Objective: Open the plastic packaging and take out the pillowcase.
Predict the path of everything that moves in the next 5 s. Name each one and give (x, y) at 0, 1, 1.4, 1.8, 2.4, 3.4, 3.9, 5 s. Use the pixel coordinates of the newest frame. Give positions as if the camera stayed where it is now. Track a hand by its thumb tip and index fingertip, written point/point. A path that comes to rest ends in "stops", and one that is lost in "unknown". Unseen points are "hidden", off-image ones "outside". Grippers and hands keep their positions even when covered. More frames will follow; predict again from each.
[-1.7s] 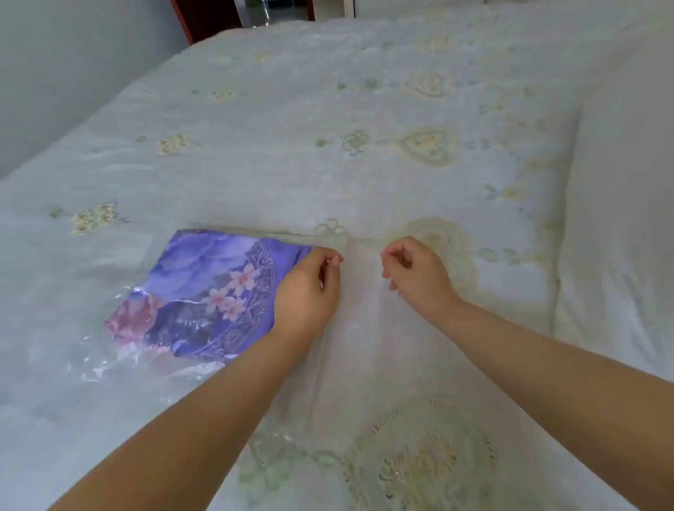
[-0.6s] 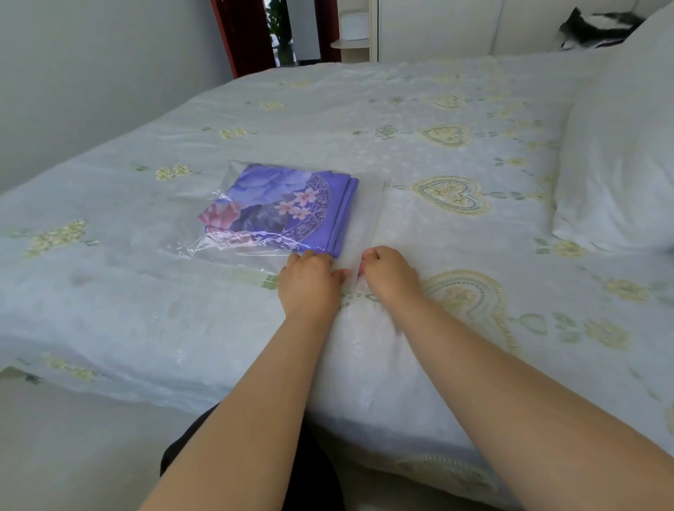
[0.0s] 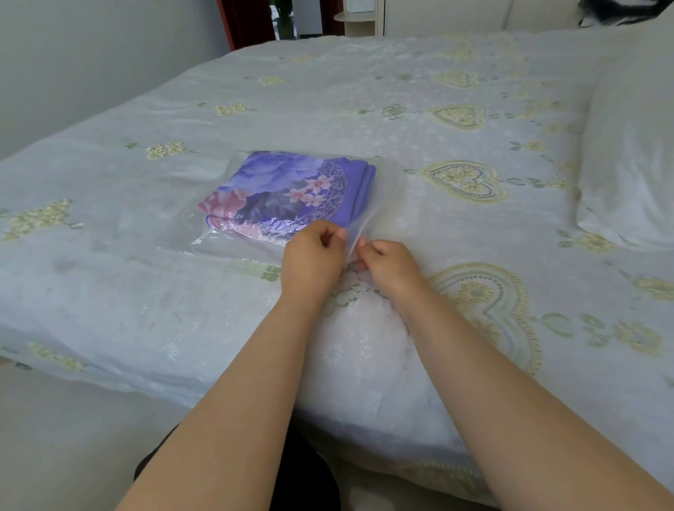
clear plastic packaging bag: (290, 208) (293, 211) (293, 212) (290, 212) (273, 207) (270, 206) (220, 203) (217, 216)
purple floral pillowcase: (289, 197) (296, 200) (298, 200) (295, 201) (292, 193) (419, 246) (473, 240) (430, 168)
left hand: (339, 230)/(342, 240) (327, 236)/(338, 244) (348, 229)/(343, 254) (321, 222)/(320, 242) (279, 203)/(300, 211) (359, 239)/(345, 227) (281, 250)/(251, 214) (283, 281)/(291, 253)
right hand: (358, 237)/(353, 267) (372, 242)/(371, 265) (364, 223)/(373, 245) (391, 220)/(404, 216) (395, 235)/(408, 228) (476, 260)/(500, 248) (582, 243)/(601, 209) (409, 134)/(385, 120)

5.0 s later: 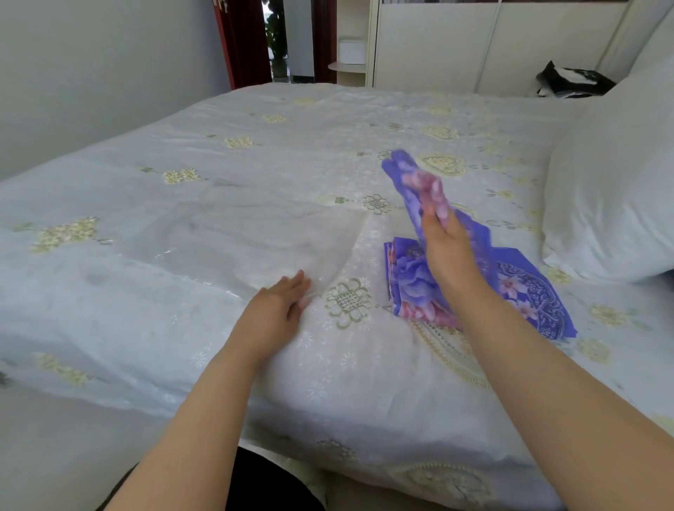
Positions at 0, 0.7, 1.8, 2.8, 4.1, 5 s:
clear plastic packaging bag: (251, 240) (221, 258) stops
purple floral pillowcase: (432, 211) (235, 224) stops
purple floral pillowcase: (484, 290) (478, 288) (462, 287) (584, 284) (546, 271) (428, 249)
left hand: (308, 298)/(312, 275) (300, 271)/(302, 255) (387, 272)/(384, 270) (434, 144)/(440, 136) (437, 203)/(459, 200) (406, 262)/(399, 261)
right hand: (424, 188)/(403, 175) (367, 288)/(381, 264) (488, 296)/(489, 284) (633, 189)/(636, 166) (578, 54)/outside (556, 251)/(521, 236)

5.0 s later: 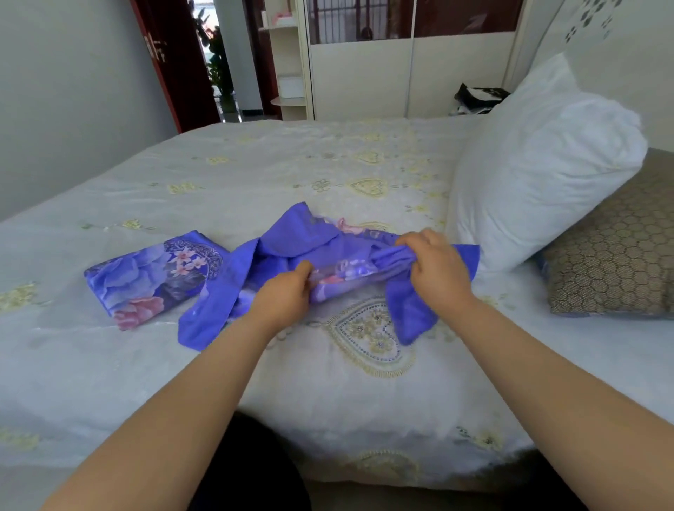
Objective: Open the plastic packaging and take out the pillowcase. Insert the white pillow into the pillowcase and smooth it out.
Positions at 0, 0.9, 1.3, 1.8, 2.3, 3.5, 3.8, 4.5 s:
purple floral pillowcase: (321, 272) (338, 304) (325, 298) (280, 285) (280, 284) (232, 287) stops
white pillow: (537, 169) (537, 169) (537, 169) (537, 169) (537, 162) (450, 232) (435, 233) (528, 225)
left hand: (312, 284)/(309, 284) (342, 263)/(349, 267) (283, 282)/(279, 280) (225, 237)/(217, 228) (311, 233)/(294, 193) (422, 255)/(391, 230) (386, 256)/(381, 241) (386, 254)/(380, 230)
right hand: (417, 260)/(395, 251) (408, 300)/(422, 289) (403, 300)/(397, 284) (344, 269)/(345, 248) (477, 221)/(500, 259) (490, 208)/(512, 232) (466, 213)/(468, 229) (410, 250)/(423, 206)

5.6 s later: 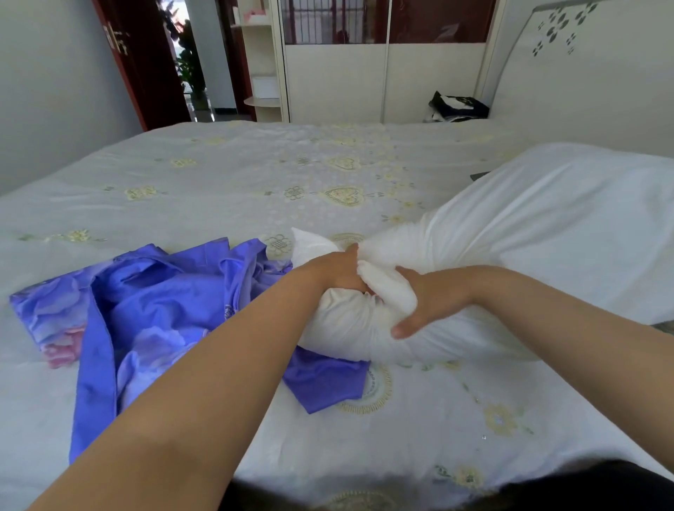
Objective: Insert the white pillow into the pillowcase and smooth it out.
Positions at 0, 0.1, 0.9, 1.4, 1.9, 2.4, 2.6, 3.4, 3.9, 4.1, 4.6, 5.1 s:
purple floral pillowcase: (174, 316) (174, 316) (174, 316) (174, 316) (212, 338) (193, 344) (187, 341) (143, 365) (153, 375) (161, 390) (185, 371) (196, 368)
white pillow: (516, 253) (512, 248) (530, 248) (519, 251) (485, 236) (429, 305) (419, 315) (424, 311) (422, 307) (424, 302) (421, 305) (425, 310)
left hand: (371, 288)/(359, 251) (367, 283)/(354, 275) (388, 324)/(382, 254) (382, 321)/(378, 300) (256, 290)/(237, 298) (187, 259)/(196, 263) (165, 255)/(166, 253) (212, 184)/(233, 179) (181, 207)/(181, 209) (255, 228)/(286, 227) (235, 212)/(226, 227) (224, 260)/(220, 240)
right hand: (388, 335)/(384, 276) (389, 331)/(382, 251) (397, 327)/(410, 305) (394, 349)/(372, 298) (347, 226)/(356, 215) (353, 272)/(342, 259) (318, 275)/(297, 260) (295, 321)/(273, 321) (269, 341)/(235, 339) (263, 356)/(239, 351) (240, 350)/(228, 323) (250, 324)/(243, 256)

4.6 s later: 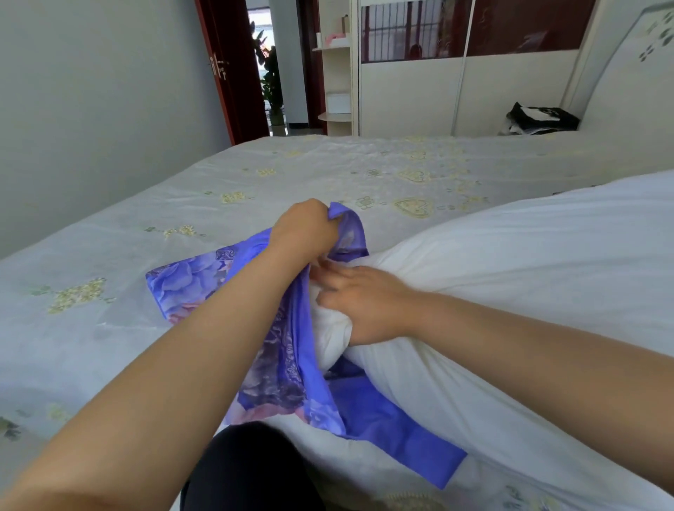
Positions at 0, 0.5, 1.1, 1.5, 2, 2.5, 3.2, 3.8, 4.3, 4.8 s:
purple floral pillowcase: (297, 342) (302, 342) (316, 314) (312, 297) (304, 293) (301, 299) (302, 292) (323, 281) (300, 251) (314, 273)
white pillow: (511, 311) (512, 317) (510, 318) (502, 319) (482, 332) (482, 340) (472, 336) (490, 339) (481, 344) (491, 347)
left hand: (332, 216)/(322, 229) (319, 257)/(315, 240) (289, 287)/(286, 265) (274, 299)/(271, 276) (240, 281)/(241, 255) (240, 272)/(239, 266) (270, 250)/(267, 242) (310, 283)/(299, 265) (264, 258)/(275, 253) (318, 275)/(318, 279)
right hand: (329, 336)/(318, 311) (336, 315)/(333, 255) (350, 290)/(345, 253) (364, 264)/(379, 263) (355, 228)/(374, 236) (362, 230)/(386, 243) (379, 224)/(391, 238) (391, 223)/(400, 236) (304, 321)/(287, 280) (318, 293)/(312, 260)

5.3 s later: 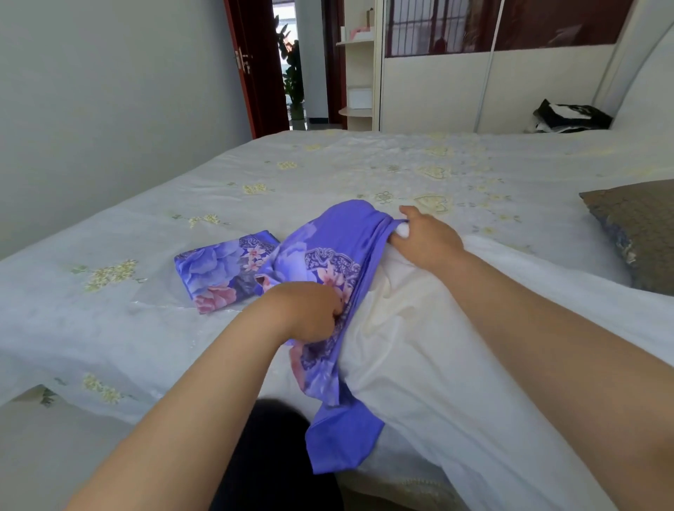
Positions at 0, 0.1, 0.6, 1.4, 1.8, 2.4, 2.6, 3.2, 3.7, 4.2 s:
purple floral pillowcase: (332, 279) (324, 277) (316, 298) (339, 277) (354, 277) (353, 282) (349, 274) (357, 286) (365, 293) (342, 288)
white pillow: (490, 348) (484, 351) (471, 364) (503, 390) (501, 387) (490, 402) (489, 383) (529, 293) (526, 296) (532, 294)
left hand: (327, 312)/(322, 321) (330, 302)/(308, 314) (336, 203)/(328, 222) (247, 203)/(251, 215) (327, 214)/(316, 201) (302, 239)/(290, 245) (301, 254)/(279, 260) (311, 283)/(303, 301) (318, 276)/(314, 286) (216, 266)/(234, 264)
right hand: (388, 231)/(400, 215) (396, 219)/(401, 230) (380, 232)/(392, 232) (558, 284)/(548, 273) (472, 276)/(444, 254) (466, 307)/(495, 283) (468, 253)/(471, 241) (384, 283)/(414, 305) (420, 313)/(421, 328) (453, 304)/(453, 309)

